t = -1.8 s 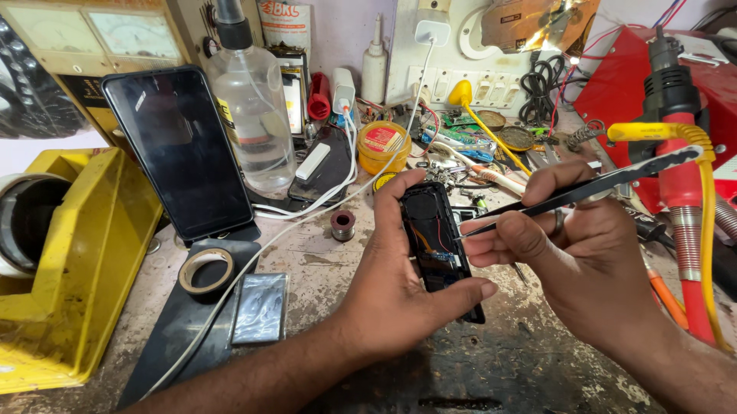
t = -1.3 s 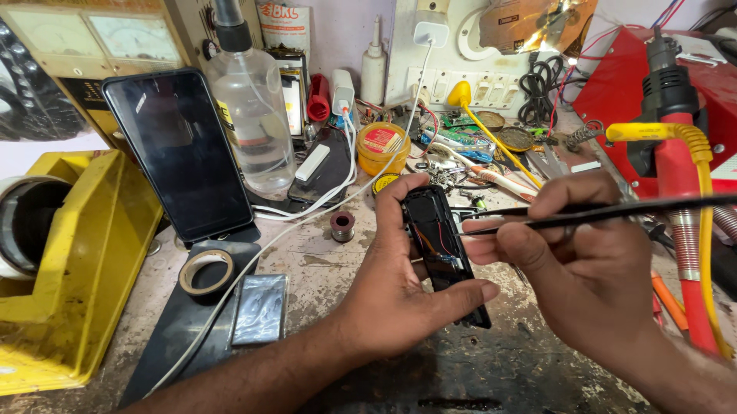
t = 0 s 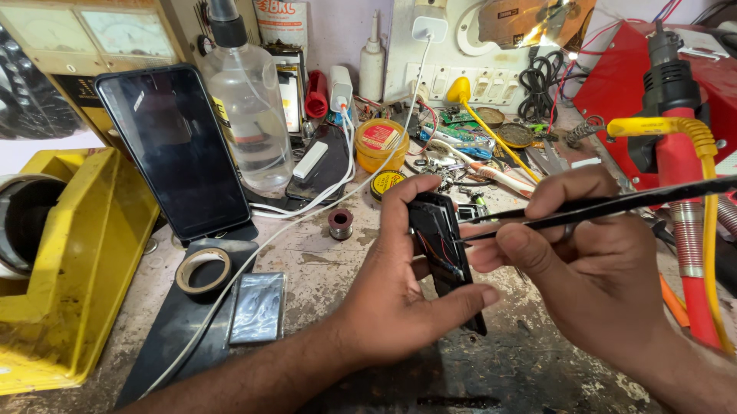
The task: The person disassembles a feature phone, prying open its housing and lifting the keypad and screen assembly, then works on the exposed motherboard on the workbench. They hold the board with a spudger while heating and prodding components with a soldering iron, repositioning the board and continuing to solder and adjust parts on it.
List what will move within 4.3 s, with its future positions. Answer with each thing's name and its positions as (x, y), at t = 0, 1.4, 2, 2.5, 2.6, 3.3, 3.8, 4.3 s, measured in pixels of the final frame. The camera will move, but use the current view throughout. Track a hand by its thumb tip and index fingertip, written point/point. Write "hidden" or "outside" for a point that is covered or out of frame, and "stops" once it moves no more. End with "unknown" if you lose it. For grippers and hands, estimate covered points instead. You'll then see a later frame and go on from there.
black phone front housing: (446, 259) (418, 228) (416, 234) (416, 234) (415, 236) (413, 239) (418, 246) (422, 250)
phone motherboard with screen and keypad: (448, 270) (437, 250) (433, 257) (434, 259) (432, 261) (420, 261) (427, 268) (431, 272)
black tweezers: (599, 207) (582, 222) (570, 211) (575, 215) (573, 212) (551, 208) (582, 218) (590, 238)
left hand: (487, 296)/(439, 182) (434, 211)/(391, 183) (438, 213)/(391, 180) (440, 215)/(391, 180) (441, 217)/(390, 183) (434, 206)/(396, 175) (436, 212)/(405, 186) (443, 219)/(412, 197)
right hand: (515, 235)/(538, 212) (491, 245)/(512, 217) (489, 241)/(488, 232) (493, 244)/(495, 235) (493, 244)/(493, 240) (490, 242)/(495, 230) (508, 235)/(519, 212) (494, 249)/(512, 223)

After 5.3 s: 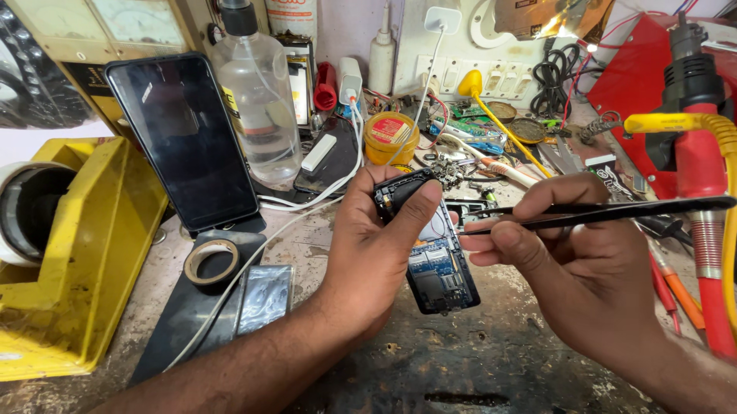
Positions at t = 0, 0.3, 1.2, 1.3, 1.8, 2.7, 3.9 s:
black phone front housing: (427, 240) (429, 241) (439, 233) (439, 233) (426, 222) (434, 234) (438, 243)
phone motherboard with screen and keypad: (433, 258) (436, 258) (446, 252) (446, 253) (432, 240) (438, 254) (448, 257)
black tweezers: (599, 213) (596, 223) (578, 176) (573, 176) (550, 178) (489, 242) (482, 253)
left hand: (429, 189)/(415, 177) (417, 185)/(416, 177) (376, 164)/(419, 162) (395, 165)/(425, 164) (378, 156)/(406, 160) (406, 172)/(424, 170) (415, 198)/(417, 172)
right hand: (509, 231)/(522, 212) (500, 239)/(517, 216) (529, 194)/(527, 184) (531, 194)/(522, 181) (534, 197)/(514, 213) (466, 259)/(478, 254) (439, 289)/(453, 218)

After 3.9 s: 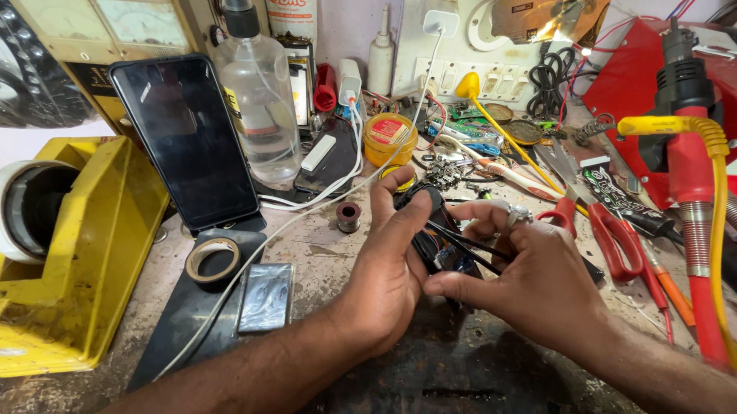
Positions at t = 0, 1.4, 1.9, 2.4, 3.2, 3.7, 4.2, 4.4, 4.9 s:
black phone front housing: (435, 241) (431, 249) (474, 229) (469, 217) stops
phone motherboard with screen and keypad: (444, 255) (521, 139) (547, 128) (532, 131) (505, 246) (481, 222) (454, 191) (450, 205) (448, 217)
black tweezers: (478, 252) (635, 165) (704, 155) (692, 159) (558, 205) (548, 204) (585, 201) (576, 207) (539, 201)
left hand: (412, 198)/(414, 172) (448, 230)/(424, 167) (467, 238)/(518, 151) (465, 187)/(476, 129) (464, 269)/(498, 154) (453, 249)/(475, 168) (442, 229)/(434, 147) (446, 254)/(457, 150) (452, 245)/(447, 190)
right hand: (436, 287)/(450, 217) (528, 174)/(520, 143) (551, 159)/(550, 129) (536, 168)/(526, 142) (543, 219)/(513, 243) (548, 197)/(501, 209) (516, 194)/(498, 183) (506, 199)/(490, 196) (503, 199)/(478, 202)

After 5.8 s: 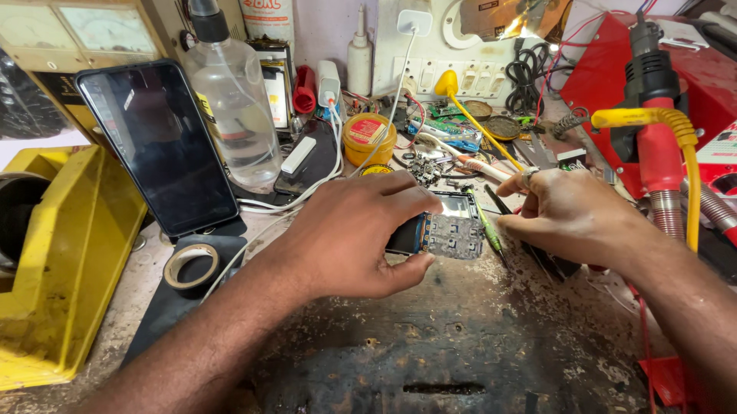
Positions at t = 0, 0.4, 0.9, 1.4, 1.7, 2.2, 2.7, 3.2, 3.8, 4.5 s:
phone motherboard with screen and keypad: (428, 233) (434, 227) (429, 220) (437, 232) (437, 212) (450, 171) (445, 190) (440, 198) (428, 194) (455, 212)
black tweezers: (518, 230) (507, 253) stops
left hand: (423, 262)/(431, 210) (426, 254)/(437, 198) (422, 246)/(431, 190) (424, 263)/(445, 178) (444, 271)/(416, 103) (347, 134)/(371, 143) (393, 161)/(434, 186) (411, 174)/(432, 184) (398, 159)/(417, 168) (445, 203)/(456, 188)
right hand: (497, 224)/(508, 199) (508, 202)/(513, 201) (494, 204)/(481, 213) (477, 238)/(453, 205) (478, 221)/(455, 192) (490, 194)/(476, 141) (463, 237)/(455, 147) (480, 208)/(461, 184) (473, 264)/(455, 237) (494, 203)/(496, 164)

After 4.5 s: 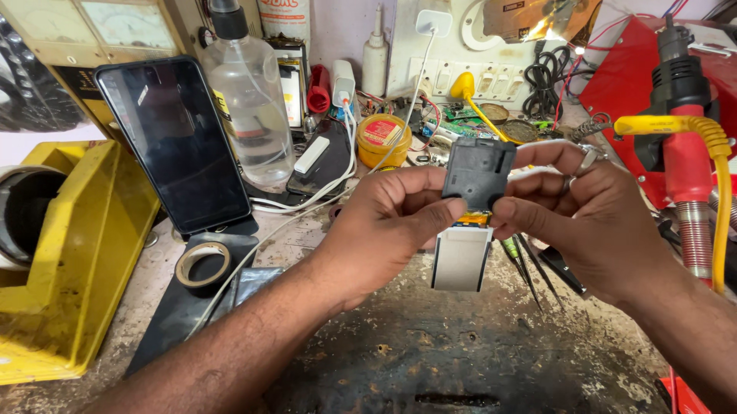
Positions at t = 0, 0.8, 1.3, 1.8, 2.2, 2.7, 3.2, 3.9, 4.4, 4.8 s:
phone motherboard with screen and keypad: (471, 217) (472, 222) (471, 222) (470, 222) (468, 222) (469, 230) (451, 193) (460, 185) stops
left hand: (462, 208)/(474, 193) (445, 207)/(463, 189) (447, 205)/(455, 185) (445, 197)/(462, 182) (442, 195)/(461, 179) (447, 210)/(458, 192) (432, 186)/(435, 161) (419, 167)/(432, 152) (421, 171)/(429, 153) (431, 181)/(435, 160)
right hand: (512, 209)/(514, 170) (523, 206)/(513, 160) (511, 212)/(502, 140) (507, 230)/(499, 163) (506, 232)/(494, 148) (497, 230)/(487, 144) (462, 264)/(490, 169) (486, 231)/(514, 159) (491, 225)/(519, 150) (497, 225)/(510, 149)

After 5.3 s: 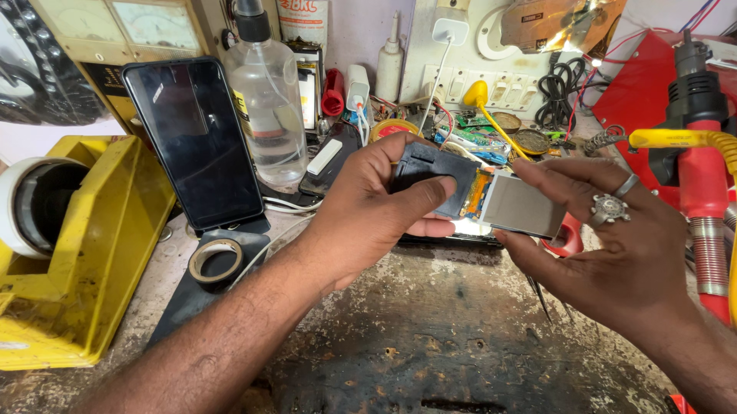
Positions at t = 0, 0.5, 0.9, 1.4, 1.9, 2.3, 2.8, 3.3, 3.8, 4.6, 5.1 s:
phone motherboard with screen and keypad: (478, 193) (470, 194) (492, 187) (484, 185) (473, 194) (475, 194) (480, 200) (473, 194) (477, 187) (478, 192) (479, 195)
left hand: (446, 187)/(451, 165) (442, 178)/(441, 153) (461, 206)/(445, 114) (444, 187)/(435, 106) (443, 179)/(449, 114) (433, 186)/(450, 127) (450, 218)/(461, 145) (440, 204)/(443, 122) (448, 200)/(446, 124) (441, 201)/(448, 125) (435, 194)/(456, 136)
right hand: (509, 236)/(526, 159) (482, 257)/(498, 173) (481, 251)/(527, 165) (495, 255)/(500, 225) (479, 261)/(508, 178) (487, 268)/(502, 197) (530, 223)/(527, 198) (510, 254)/(512, 226) (532, 231)/(537, 205) (524, 235)/(527, 208) (519, 247)/(525, 219)

